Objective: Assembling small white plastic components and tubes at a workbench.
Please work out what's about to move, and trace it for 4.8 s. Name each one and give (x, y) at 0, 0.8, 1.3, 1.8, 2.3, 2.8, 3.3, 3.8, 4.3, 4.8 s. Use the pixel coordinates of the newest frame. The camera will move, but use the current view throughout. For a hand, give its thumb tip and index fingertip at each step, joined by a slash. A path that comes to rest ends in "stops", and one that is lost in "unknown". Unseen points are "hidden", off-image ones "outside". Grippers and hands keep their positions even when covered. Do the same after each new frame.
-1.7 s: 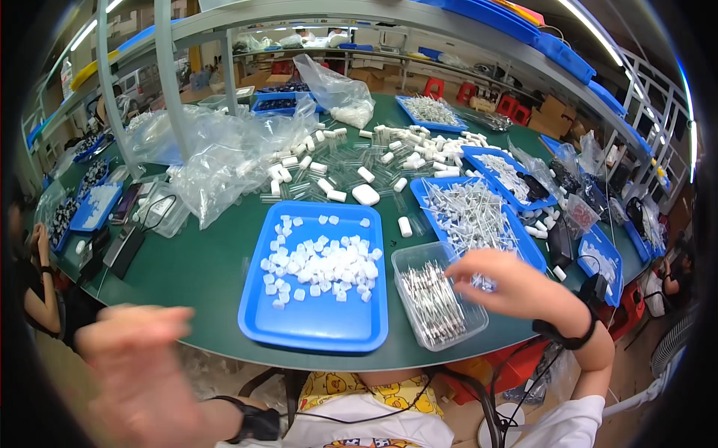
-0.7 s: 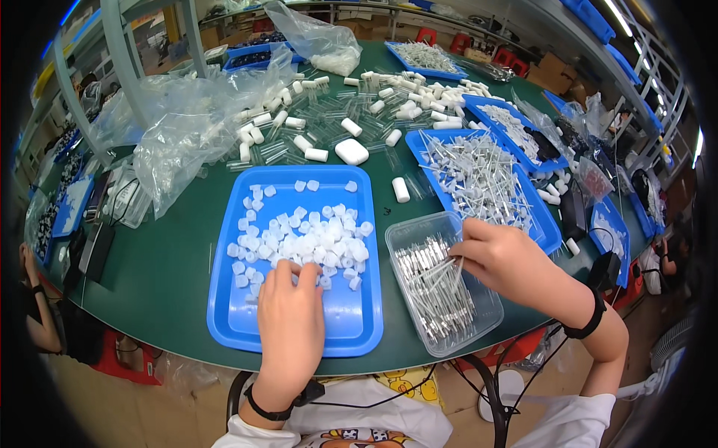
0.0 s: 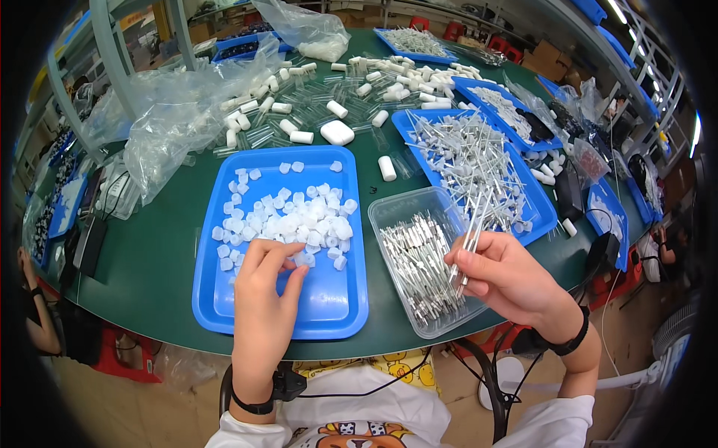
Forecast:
bunch of thin tubes with metal tips: (470, 236) (466, 236) (514, 298) (518, 336) (513, 327) (507, 316) (503, 314) (505, 327) (513, 325) (506, 358)
small white plastic cap: (301, 259) (358, 265) (403, 312) (419, 329) (387, 313) hidden hidden hidden (384, 318) (417, 346)
left hand: (301, 272)/(300, 250) (358, 281)/(354, 252) (400, 328)/(390, 293) (411, 336)/(415, 308) (398, 317)/(415, 318) (428, 354)/(429, 337) (432, 358)/(429, 339) (447, 356)/(441, 339) (388, 317)/(417, 277) (408, 356)/(418, 333)
right hand: (458, 254)/(447, 261) (461, 233)/(447, 241) (469, 320)/(475, 296) (468, 352)/(485, 326) (465, 349)/(486, 320) (465, 339)/(472, 314) (471, 332)/(476, 313) (480, 341)/(487, 322) (496, 341)/(500, 318) (455, 376)/(484, 356)

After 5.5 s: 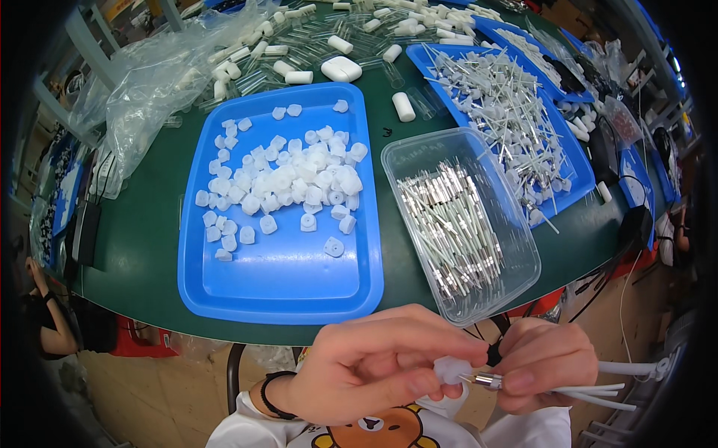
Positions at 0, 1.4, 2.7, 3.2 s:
bunch of thin tubes with metal tips: (550, 388) (537, 387) (539, 384) (534, 373)
small white plastic cap: (451, 370) (436, 365) (438, 364) (432, 362)
left hand: (442, 372)/(467, 341) (427, 371)/(450, 339) (428, 372)/(446, 339) (420, 365)/(445, 340)
right hand: (473, 399)/(513, 377) (460, 400)/(499, 375) (471, 389)/(501, 366) (464, 383)/(499, 358)

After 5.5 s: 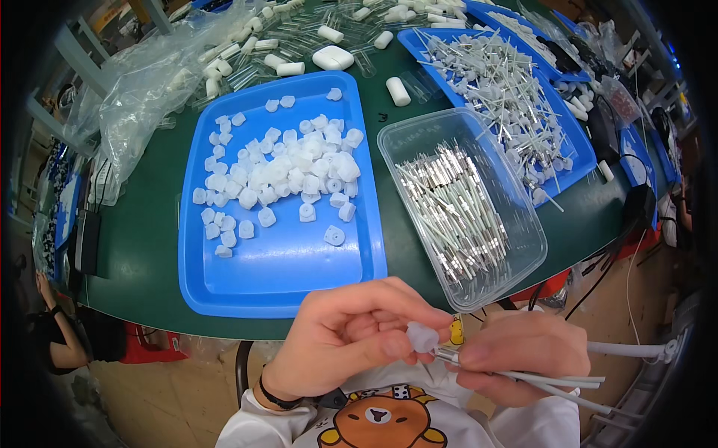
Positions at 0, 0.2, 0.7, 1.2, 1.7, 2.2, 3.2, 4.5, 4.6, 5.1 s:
bunch of thin tubes with metal tips: (518, 373) (520, 378) (517, 384) (519, 377) (527, 354) (526, 368) (528, 361) (531, 285) (521, 276) (514, 275)
small white plastic cap: (422, 337) (423, 342) (419, 346) (418, 346) (423, 347) (421, 346) (422, 347) (458, 335) (464, 336) (474, 344)
left hand: (412, 332)/(432, 316) (408, 337)/(435, 322) (405, 342)/(431, 324) (400, 348)/(430, 323) (410, 345)/(433, 324) (413, 348)/(432, 322) (413, 342)/(435, 327) (426, 352)/(427, 291) (439, 361)/(430, 303) (438, 352)/(450, 328)
right hand: (449, 373)/(471, 353) (448, 380)/(471, 357) (441, 387)/(471, 363) (448, 375)/(472, 356) (460, 361)/(489, 337) (453, 374)/(477, 350) (453, 371)/(468, 346) (490, 315)/(483, 288) (490, 300)/(477, 288) (496, 294)/(471, 300)

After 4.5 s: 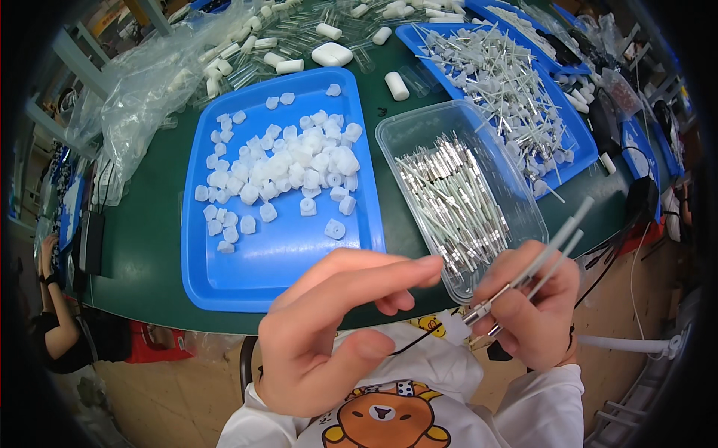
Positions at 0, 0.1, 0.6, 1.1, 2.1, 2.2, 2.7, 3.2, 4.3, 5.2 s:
bunch of thin tubes with metal tips: (527, 276) (517, 267) (510, 265) (512, 261) (527, 309) (534, 310) (578, 107) (600, 174) (569, 256) (542, 307)
small white plastic cap: (454, 327) (460, 328) (470, 336) (469, 328) (460, 371) (467, 374) hidden hidden hidden hidden
small white plastic cap: (334, 228) (334, 228) (334, 228) (334, 228) (334, 228) (334, 228) (334, 228) (335, 232) (395, 295) (369, 312)
left hand: (415, 343)/(421, 282) (432, 353)/(423, 295) (434, 344)/(445, 320) (439, 340)/(448, 312) (437, 361)/(453, 341) (443, 364)/(460, 342) (338, 248)/(323, 218) (349, 245)/(339, 215) (446, 329)/(456, 272) (456, 303)/(461, 296)
right hand: (486, 307)/(479, 279) (485, 291)/(473, 279) (491, 285)/(467, 292) (497, 277)/(470, 286) (482, 352)/(468, 337) (485, 354)/(471, 340) (561, 105)/(567, 111) (581, 144)/(544, 142) (526, 281)/(504, 253) (483, 307)/(508, 281)

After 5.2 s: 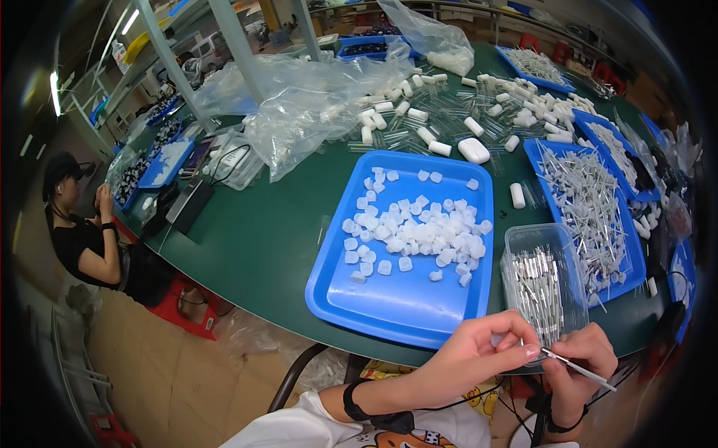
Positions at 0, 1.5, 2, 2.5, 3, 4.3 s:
bunch of thin tubes with metal tips: (574, 367) (573, 385) (578, 397) (578, 397) (575, 400) (572, 404)
small white plastic cap: (498, 338) (500, 350) (502, 363) (506, 363) (508, 368) (521, 374)
left hand: (528, 354)/(530, 352) (535, 357)/(541, 358) (534, 373)/(536, 378) (536, 381)/(537, 380) (535, 394)/(539, 381) (519, 393)/(521, 355)
right hand: (542, 360)/(559, 349) (536, 384)/(565, 364) (531, 403)/(561, 376) (534, 406)/(564, 378) (526, 405)/(565, 381) (522, 413)/(553, 389)

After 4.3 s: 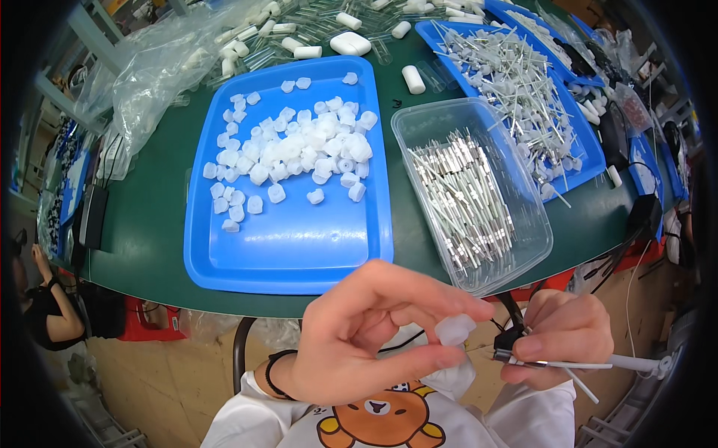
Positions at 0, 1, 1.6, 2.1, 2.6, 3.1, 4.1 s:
bunch of thin tubes with metal tips: (551, 363) (521, 390) (520, 384) (519, 385) (523, 381) (546, 321) (545, 285)
small white plastic cap: (454, 329) (445, 350) (442, 351) (442, 356) (452, 362) (476, 342) (494, 322)
left hand: (460, 356)/(444, 302) (448, 371)/(428, 326) (445, 370)/(435, 324) (449, 376)/(428, 335) (441, 366)/(444, 346) (454, 359)/(464, 314) (476, 340)/(485, 298)
right hand: (477, 375)/(514, 347) (452, 393)/(499, 361) (451, 393)/(493, 358) (453, 393)/(491, 362) (451, 389)/(490, 358) (483, 343)/(500, 314) (516, 297)/(507, 295)

